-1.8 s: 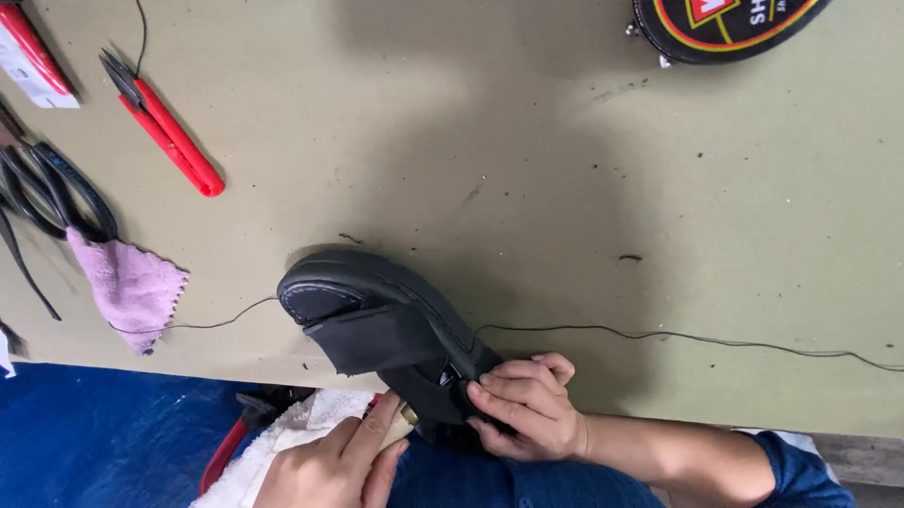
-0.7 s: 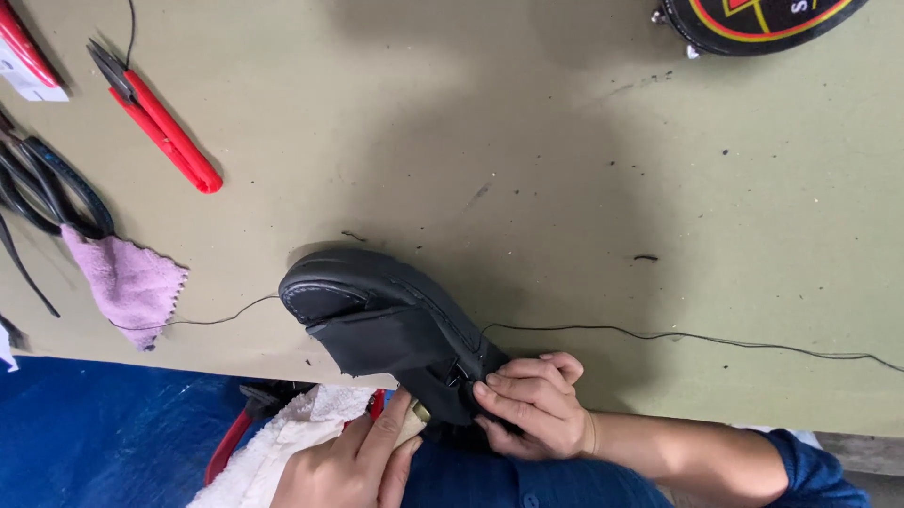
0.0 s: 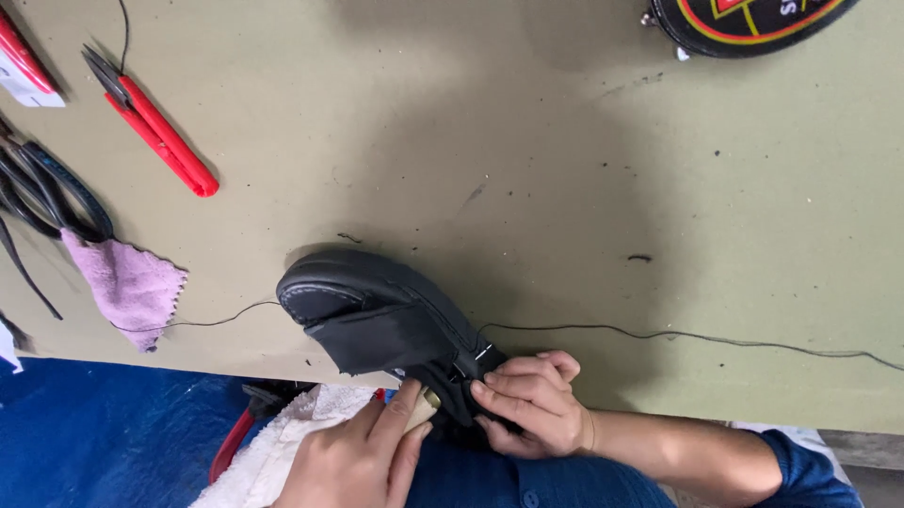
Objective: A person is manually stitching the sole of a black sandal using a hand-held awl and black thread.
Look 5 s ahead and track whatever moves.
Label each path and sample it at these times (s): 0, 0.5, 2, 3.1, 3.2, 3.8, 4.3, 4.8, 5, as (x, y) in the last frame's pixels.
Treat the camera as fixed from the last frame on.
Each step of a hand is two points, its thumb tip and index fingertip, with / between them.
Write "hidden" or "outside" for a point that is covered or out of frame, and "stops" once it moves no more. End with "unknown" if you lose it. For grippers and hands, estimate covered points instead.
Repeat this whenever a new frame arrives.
black sandal: (394, 339) (410, 366) (385, 388) (392, 384) (393, 384) (394, 387) (388, 382) (394, 360) (391, 357)
wooden-handled awl: (422, 406) (395, 416) (362, 423) (389, 395) (388, 396) (406, 397) (397, 402) hidden hidden
black thread: (610, 327) (610, 327) (657, 473) (664, 413) (669, 412) (671, 425) (676, 422) (630, 376) (624, 384)
left hand: (419, 431)/(411, 379) (398, 423)/(394, 403) (366, 429)/(373, 423) (392, 398)/(399, 384) (392, 399)/(397, 387) (412, 401)/(413, 381) (409, 409)/(413, 390) (409, 406)/(420, 398) (400, 402)/(415, 385)
right hand: (480, 409)/(476, 390) (474, 485)/(483, 403) outside (450, 482)/(458, 471) (454, 479)/(465, 469) (467, 491)/(447, 486) (433, 488)/(451, 465) (436, 448)/(451, 432) (425, 464)/(442, 447)

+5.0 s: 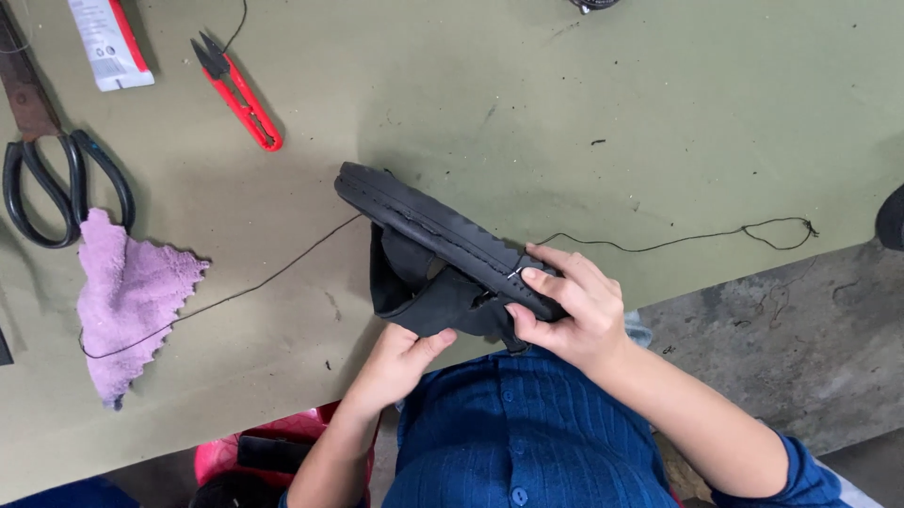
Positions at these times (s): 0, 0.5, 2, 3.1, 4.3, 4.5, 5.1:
black sandal: (448, 251) (431, 260) (490, 206) (481, 209) stops
wooden-handled awl: hidden hidden (462, 300) (470, 298) (468, 264) stops
black thread: (621, 248) (616, 247) (319, 224) (302, 253) (302, 244) stops
left hand: (450, 329)/(457, 318) (443, 341)/(447, 327) (462, 325)/(454, 285) (473, 324)/(456, 283) (476, 287)/(455, 252) (469, 285)/(454, 247) (472, 283)/(462, 242)
right hand: (511, 299)/(522, 276) (499, 309)/(519, 280) (569, 221)/(592, 180) (530, 192)/(497, 189) (535, 191)/(508, 184) (538, 186)/(511, 186) (542, 177)/(512, 181)

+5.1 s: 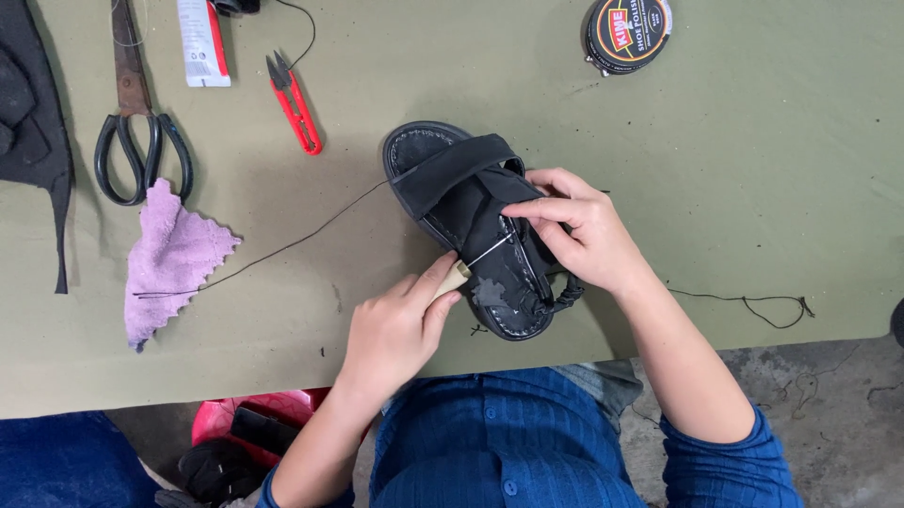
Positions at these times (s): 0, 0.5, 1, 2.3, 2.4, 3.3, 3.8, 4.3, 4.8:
black sandal: (477, 226) (477, 226) (477, 226) (479, 229) (479, 229) (488, 234) (527, 253) stops
wooden-handled awl: (456, 275) (450, 275) (454, 272) (452, 277) (456, 269) (465, 281) (450, 277) (453, 293) (471, 287)
black thread: (314, 233) (302, 232) (301, 233) (295, 236) (300, 234) (308, 235) (323, 232) (362, 221) (406, 207)
left hand: (457, 296)/(456, 259) (447, 297)/(450, 260) (454, 292)/(452, 257) (446, 295)/(457, 261) (454, 289)/(459, 252) (458, 296)/(465, 264) (442, 291)/(447, 260) (448, 304)/(444, 285) (465, 307)/(449, 298)
right hand: (537, 213)/(508, 212) (534, 215)/(508, 214) (504, 234)/(506, 229) (514, 225)/(514, 218) (514, 225)/(513, 218) (544, 254)/(536, 242) (551, 286)/(553, 280) (563, 276)/(586, 293) (582, 376)/(552, 367)

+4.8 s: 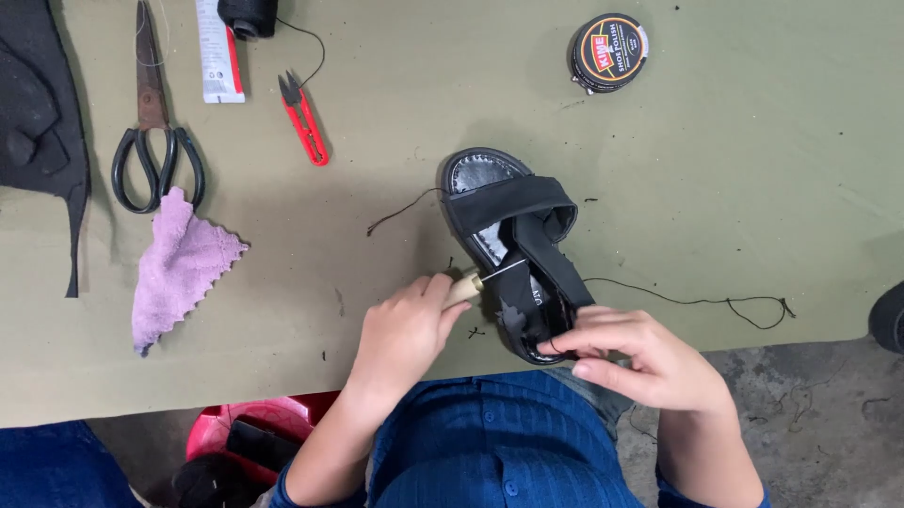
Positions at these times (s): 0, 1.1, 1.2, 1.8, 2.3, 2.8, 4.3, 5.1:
black sandal: (517, 254) (517, 254) (517, 254) (490, 288) (465, 293) (444, 292) (438, 302) (433, 298)
wooden-handled awl: (468, 286) (345, 256) (397, 209) (409, 168) (381, 186) (369, 191) (361, 195) (349, 193)
black thread: (407, 207) (426, 269) (720, 303) (610, 296) (603, 295) (557, 313) (615, 353) (566, 352)
left hand: (462, 305)/(447, 298) (370, 262)/(363, 264) (421, 213)/(407, 198) (439, 167)/(438, 170) (417, 176)/(429, 182) (400, 174)/(414, 196) (395, 181)/(406, 203) (381, 179)/(398, 199)
right hand: (572, 359)/(544, 353) (614, 216)/(602, 212) (603, 274)/(591, 254) (541, 322)/(538, 314) (541, 333)/(558, 351) (644, 377)/(647, 391) (855, 383)/(841, 398) (760, 392)/(771, 417)

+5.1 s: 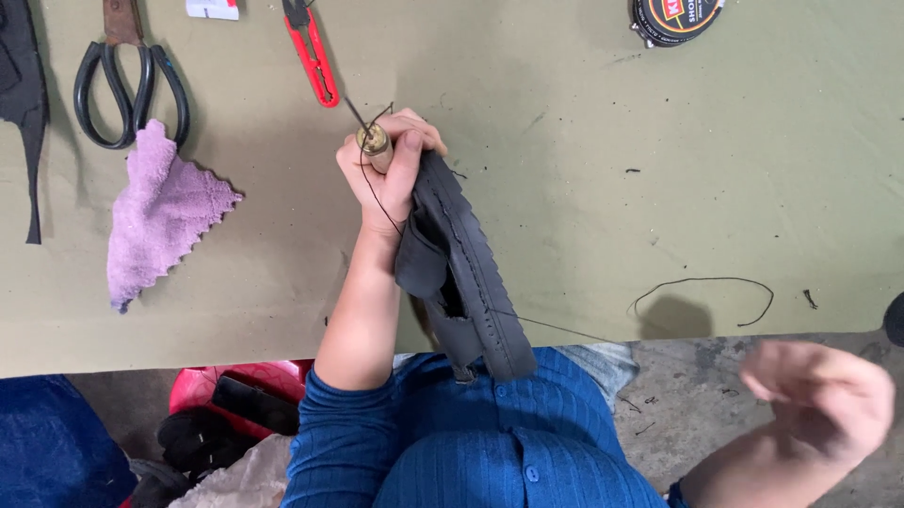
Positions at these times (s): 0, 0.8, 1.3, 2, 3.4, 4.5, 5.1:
black sandal: (462, 271) (462, 264) (481, 255) (470, 258) (452, 261) (439, 253) (441, 254)
wooden-handled awl: (374, 143) (328, 125) (341, 299) (360, 270) (214, 268) (474, 339) (449, 344)
black thread: (607, 339) (633, 307) (408, 307) (391, 259) (308, 268) (289, 251) (289, 251)
left hand: (416, 128)/(430, 154) (388, 118)/(388, 110) (371, 319)/(373, 302) (368, 251)/(371, 247) (215, 251)/(218, 244) (476, 331)/(468, 321) (469, 348)/(457, 343)
right hand: (798, 388)/(807, 413) (498, 338)/(522, 289) (536, 311)/(551, 285) (520, 320)/(536, 289) (507, 339)/(522, 329) (488, 340)/(502, 330) (489, 336)/(499, 332)

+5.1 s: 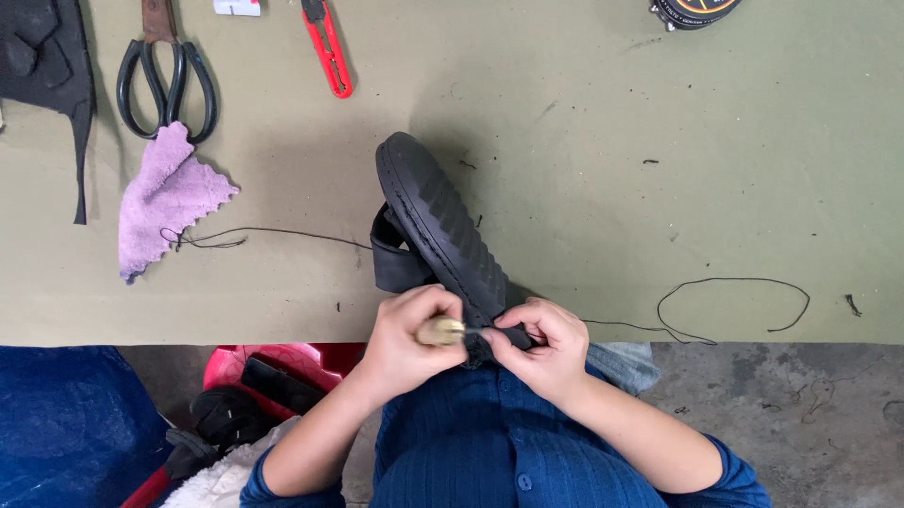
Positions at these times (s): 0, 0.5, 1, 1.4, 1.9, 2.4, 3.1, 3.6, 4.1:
black sandal: (442, 243) (446, 246) (445, 249) (461, 257) (469, 252) (473, 250) (507, 235) (546, 197) (495, 216)
wooden-handled awl: (445, 332) (239, 322) (294, 293) (446, 260) (460, 250) (464, 243) (488, 214) (466, 286) (505, 343)
left hand: (465, 337)/(452, 332) (300, 318)/(305, 342) (352, 288)/(350, 286) (442, 252)/(461, 214) (448, 252)/(472, 203) (454, 248)/(480, 197) (510, 227)/(515, 184) (498, 284)/(516, 273) (495, 312)/(503, 301)
right hand: (488, 327)/(498, 323) (493, 322)/(502, 325) (518, 355)/(502, 330) (536, 358)/(516, 330) (538, 360)/(518, 327) (541, 356)/(521, 326) (594, 308)/(579, 290) (555, 308)/(624, 211) (583, 220)/(565, 217)

